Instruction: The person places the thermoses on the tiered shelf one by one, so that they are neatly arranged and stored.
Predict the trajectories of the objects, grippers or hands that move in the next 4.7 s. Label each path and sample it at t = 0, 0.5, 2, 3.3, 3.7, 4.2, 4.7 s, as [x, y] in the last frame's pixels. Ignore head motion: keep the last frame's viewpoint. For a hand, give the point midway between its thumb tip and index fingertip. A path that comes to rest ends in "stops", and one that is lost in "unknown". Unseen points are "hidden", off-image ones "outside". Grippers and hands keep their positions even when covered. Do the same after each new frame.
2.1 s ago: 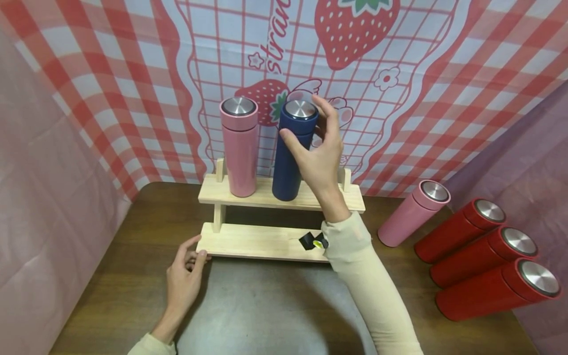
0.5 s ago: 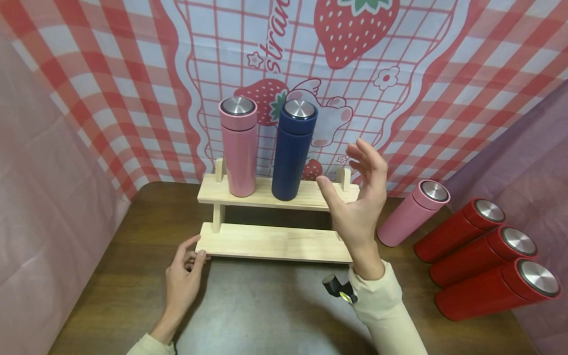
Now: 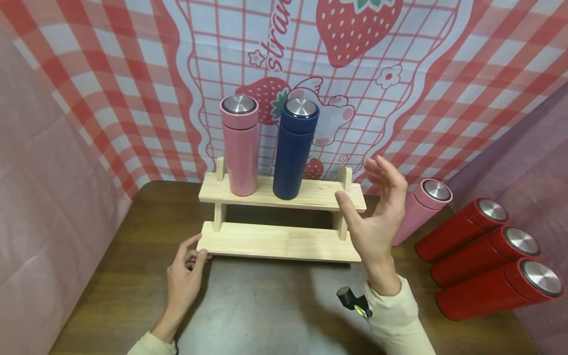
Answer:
right hand: [364, 173] [386, 183] [433, 183] [445, 186] [438, 188] [434, 190] [432, 191]

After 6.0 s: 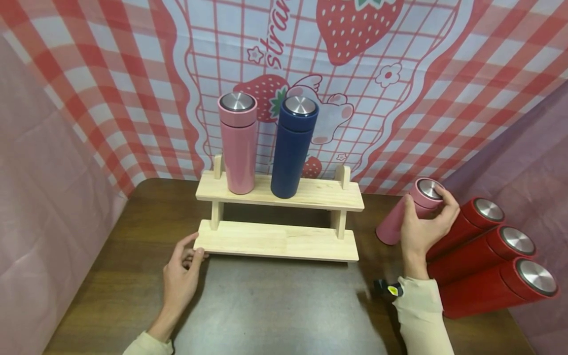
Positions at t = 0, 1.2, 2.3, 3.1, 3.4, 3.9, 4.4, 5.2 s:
pink thermos: [411, 211] [412, 209] [418, 209] [413, 206] [410, 202] [399, 192] [385, 184] [362, 173]
right hand: [426, 190] [436, 186] [445, 185] [442, 183] [439, 176] [427, 162] [410, 153] [381, 140]

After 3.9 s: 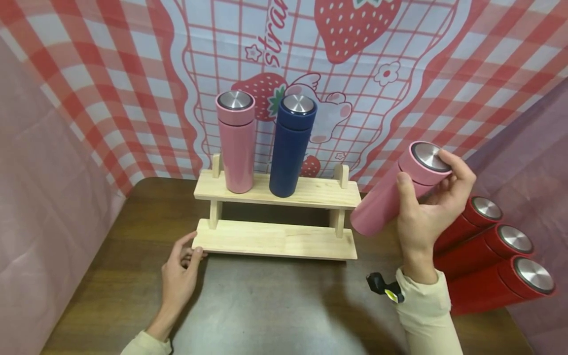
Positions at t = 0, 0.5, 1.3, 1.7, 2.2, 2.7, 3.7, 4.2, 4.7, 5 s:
pink thermos: [398, 190] [383, 183] [361, 172] [352, 164] [344, 157] [342, 154] stops
right hand: [426, 161] [408, 152] [379, 139] [369, 133] [361, 124] [358, 121] [355, 122] [357, 122] [360, 127] [365, 135]

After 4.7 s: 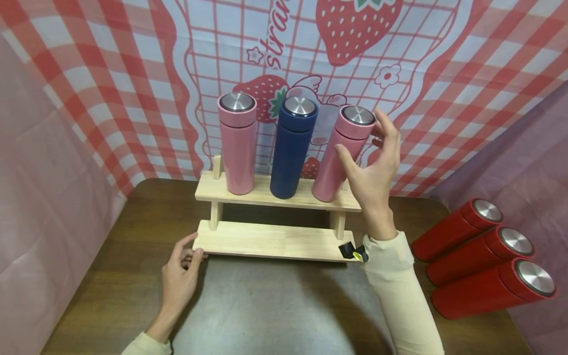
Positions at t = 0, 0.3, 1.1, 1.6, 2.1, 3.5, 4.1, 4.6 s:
right hand: [361, 129] [366, 137] [374, 178] [381, 208] [392, 231] [466, 253] [526, 266] [544, 273]

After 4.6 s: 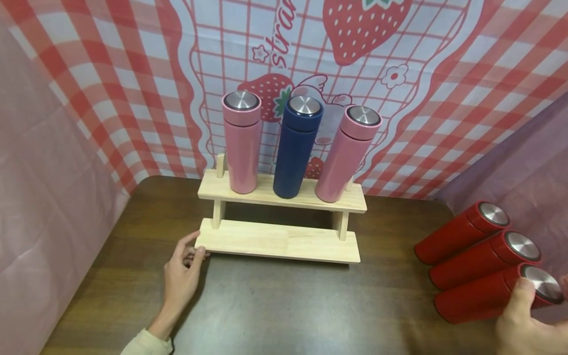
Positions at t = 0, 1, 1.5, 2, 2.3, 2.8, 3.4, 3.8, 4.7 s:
red thermos: [494, 295] [493, 294] [494, 295] [494, 296] [494, 296] [495, 298] [464, 293] [429, 277] [363, 264]
right hand: [552, 279] [537, 279] [533, 280] [534, 281] [535, 282] [533, 280] [499, 273] [459, 258] [385, 247]

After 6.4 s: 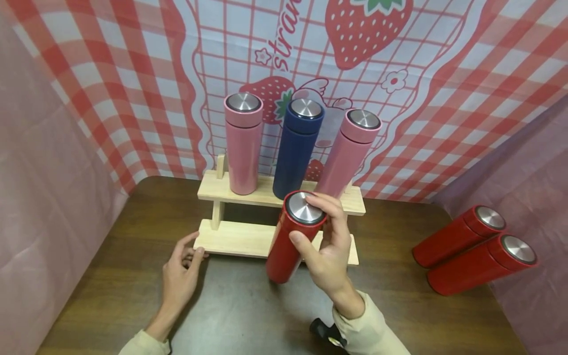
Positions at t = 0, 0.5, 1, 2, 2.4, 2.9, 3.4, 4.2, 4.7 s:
red thermos: [292, 240] [280, 231] [268, 222] [248, 216] [241, 215] [239, 212] stops
right hand: [305, 211] [290, 203] [277, 192] [250, 190] [245, 194] [242, 193] stops

